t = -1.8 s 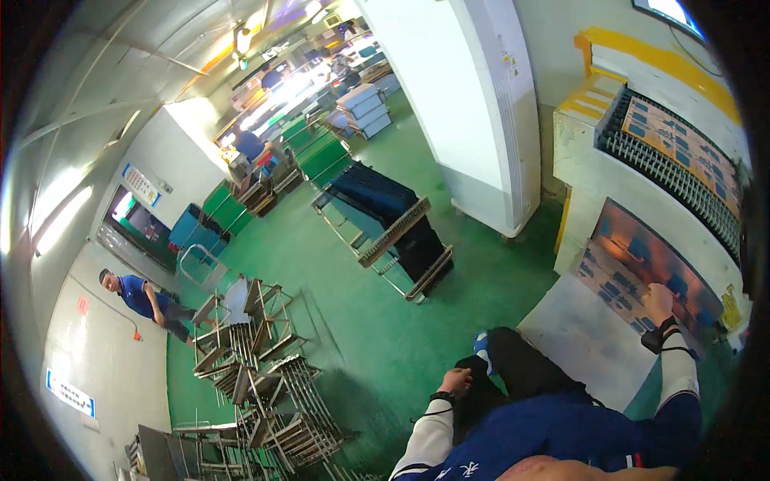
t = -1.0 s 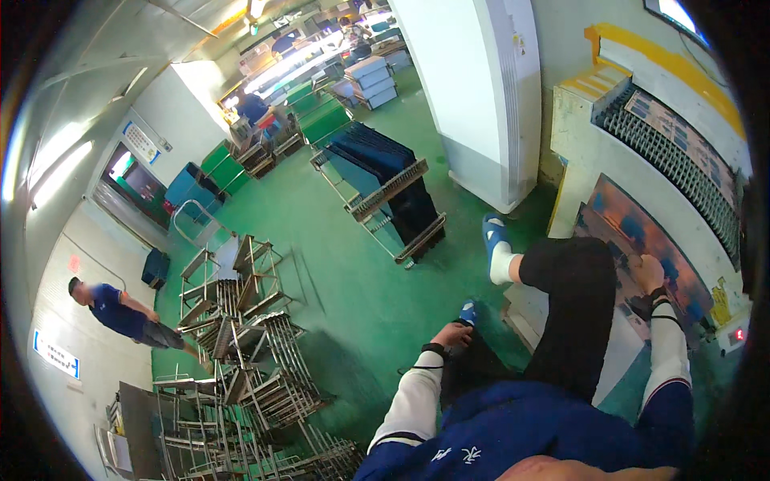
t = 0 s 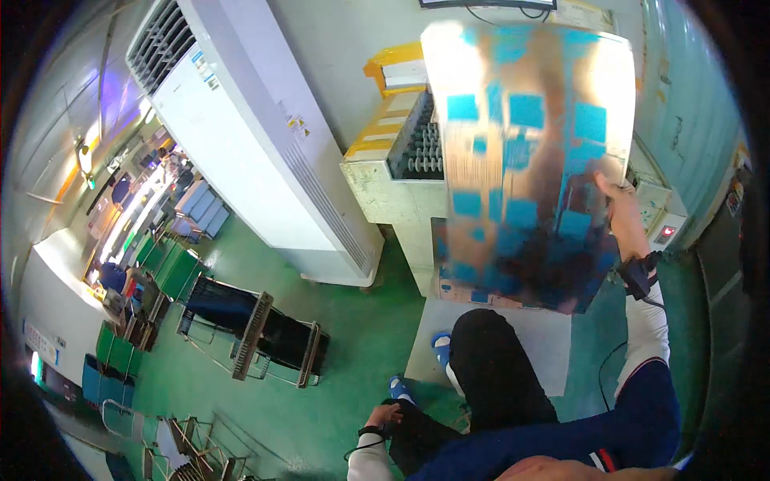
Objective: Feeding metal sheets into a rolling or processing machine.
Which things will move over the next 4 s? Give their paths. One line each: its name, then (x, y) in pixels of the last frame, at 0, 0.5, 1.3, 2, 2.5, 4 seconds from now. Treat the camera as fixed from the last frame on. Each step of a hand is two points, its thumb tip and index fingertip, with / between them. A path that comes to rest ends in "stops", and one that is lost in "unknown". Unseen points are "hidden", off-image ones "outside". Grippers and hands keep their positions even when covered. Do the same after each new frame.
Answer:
copper sheet with blue pattern: (529, 162) (516, 161) (518, 157) (508, 113) stops
copper sheet with blue pattern: (475, 292) (475, 292) (475, 292) (475, 292) (475, 292) (516, 277)
right hand: (601, 176)/(596, 172) (569, 188)/(568, 189) (551, 185)/(541, 199) (540, 246)/(540, 232) (539, 239)/(539, 230) (524, 278)/(525, 274)

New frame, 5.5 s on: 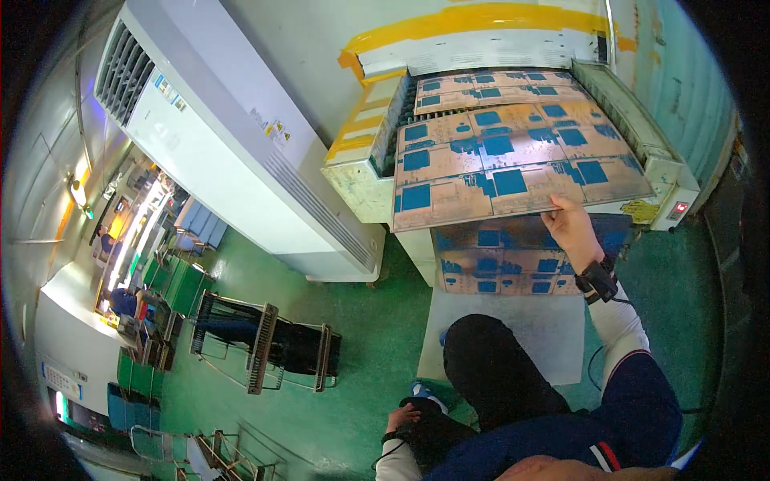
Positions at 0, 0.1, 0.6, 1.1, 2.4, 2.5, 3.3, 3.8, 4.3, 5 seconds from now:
copper sheet with blue pattern: (511, 162) (506, 162) (503, 151) (500, 147) (372, 203) stops
copper sheet with blue pattern: (517, 255) (517, 255) (517, 255) (517, 255) (517, 255) (517, 255) (491, 282) (495, 279) (491, 282) (494, 276)
right hand: (556, 194)/(555, 193) (552, 196)/(551, 195) (553, 189)/(553, 188) (548, 177)/(544, 179) (539, 238)/(540, 230) (537, 239)/(538, 231) (536, 263)/(534, 254) (536, 261)/(537, 254) (530, 264)/(531, 255) (531, 266)/(534, 260)

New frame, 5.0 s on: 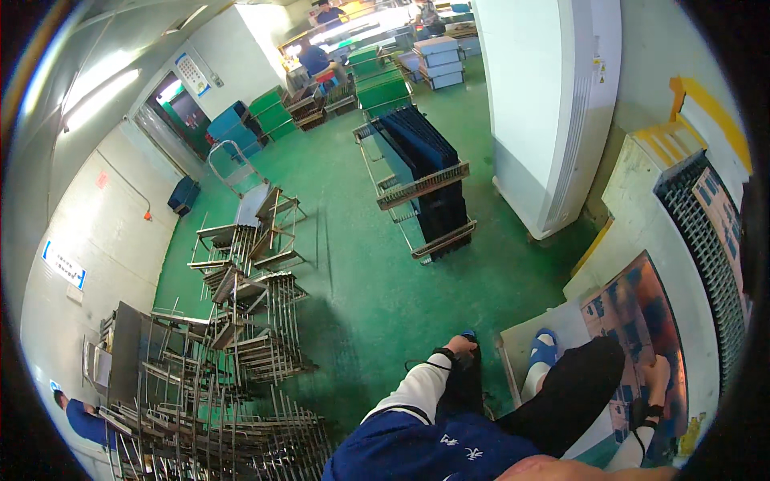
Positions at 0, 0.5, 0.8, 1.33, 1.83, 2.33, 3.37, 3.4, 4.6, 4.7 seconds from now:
copper sheet with blue pattern: (626, 337) (625, 339) (626, 337) (628, 339) (623, 344) (635, 345) (722, 298) (723, 296) (740, 258) (740, 258)
left hand: (475, 347)/(470, 348) (479, 341)/(475, 347) (478, 338)/(475, 344) (479, 330)/(477, 339) (475, 338)/(472, 345) (472, 339)/(469, 347) (467, 341)/(464, 345) stops
right hand: (646, 362)/(650, 362) (644, 371)/(654, 363) (648, 369)/(658, 358) (653, 367)/(659, 358) (646, 371)/(651, 368) (666, 373)/(671, 372) (709, 360)/(711, 354) (710, 356)/(712, 351) (698, 316)/(693, 320) (682, 335)/(683, 336)

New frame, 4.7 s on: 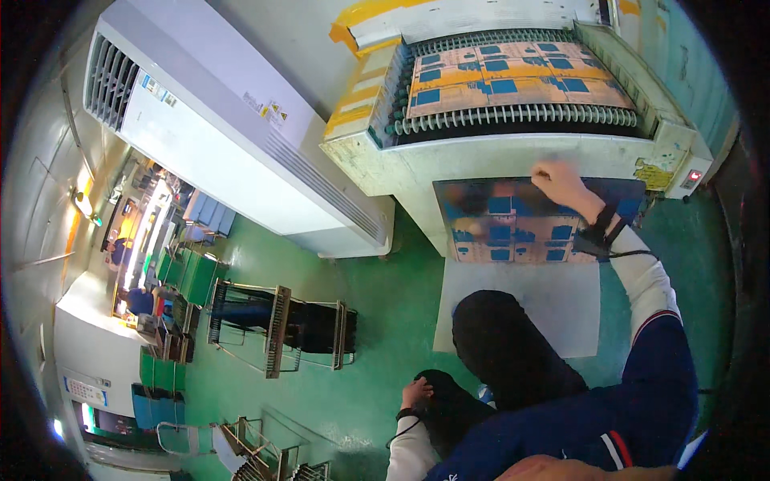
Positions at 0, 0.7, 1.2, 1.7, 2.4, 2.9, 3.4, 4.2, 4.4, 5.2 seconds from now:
copper sheet with blue pattern: (527, 222) (517, 230) (508, 254) (512, 250) (472, 119) (523, 111) (520, 105) (518, 106) (511, 99) (511, 99)
right hand: (535, 178)/(538, 174) (538, 202)/(539, 192) (540, 234)/(548, 230) (558, 229)/(562, 222) (595, 141)/(584, 133) (567, 147)/(564, 144) (551, 144)/(544, 143) (542, 138)/(534, 150) (532, 185)/(537, 179) (545, 196)/(546, 188)

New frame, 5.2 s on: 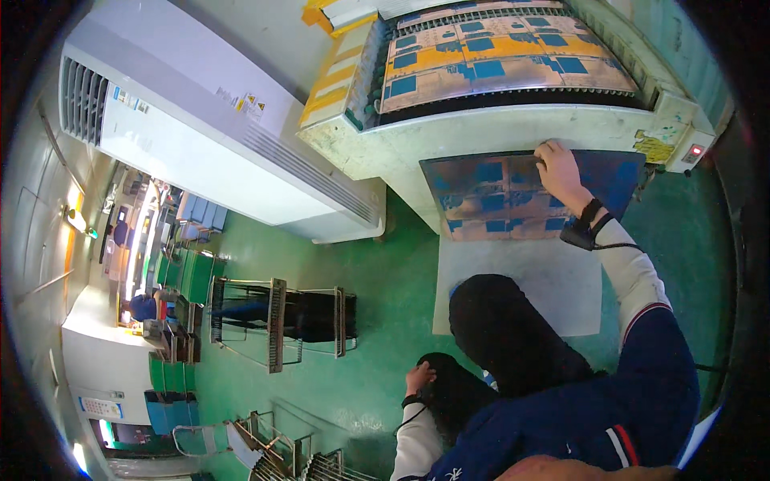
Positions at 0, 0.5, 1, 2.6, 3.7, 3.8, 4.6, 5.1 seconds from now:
copper sheet with blue pattern: (520, 196) (507, 230) (496, 238) (487, 121) (556, 83) (556, 83) (545, 74) (544, 90)
right hand: (542, 163)/(542, 155) (546, 194)/(551, 184) (559, 207)/(557, 196) (633, 159)/(624, 121) (542, 126)/(536, 129) (543, 122)/(537, 126) (547, 109)/(539, 117) (549, 182)/(548, 173)

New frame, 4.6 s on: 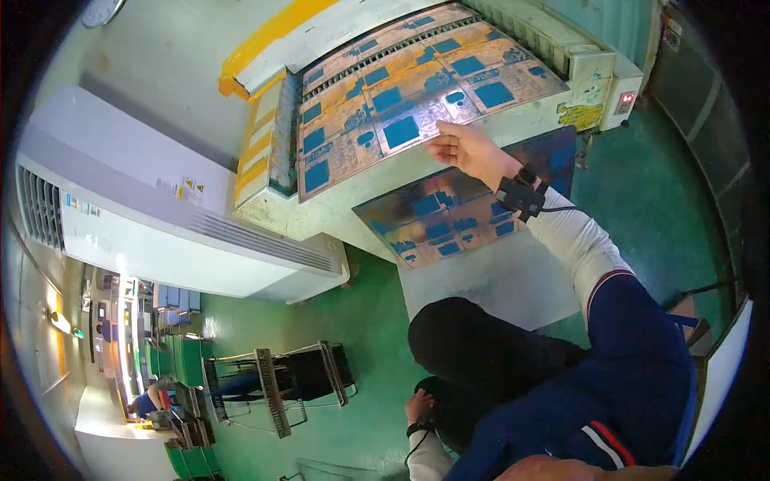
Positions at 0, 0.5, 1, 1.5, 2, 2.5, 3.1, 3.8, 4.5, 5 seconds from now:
copper sheet with blue pattern: (411, 102) (412, 119) stops
copper sheet with blue pattern: (463, 210) (463, 210) (465, 234) (476, 246) (473, 248) (473, 267) (448, 161) (417, 183) (409, 163) (409, 151)
right hand: (441, 123)/(437, 134) (468, 189)/(464, 181) (468, 201)/(465, 196) (475, 233)/(477, 230) (474, 236)/(474, 234) (477, 254)/(480, 251) (541, 163)/(539, 159) (477, 196)/(468, 191) (461, 176)/(457, 174) (456, 164)/(452, 162)

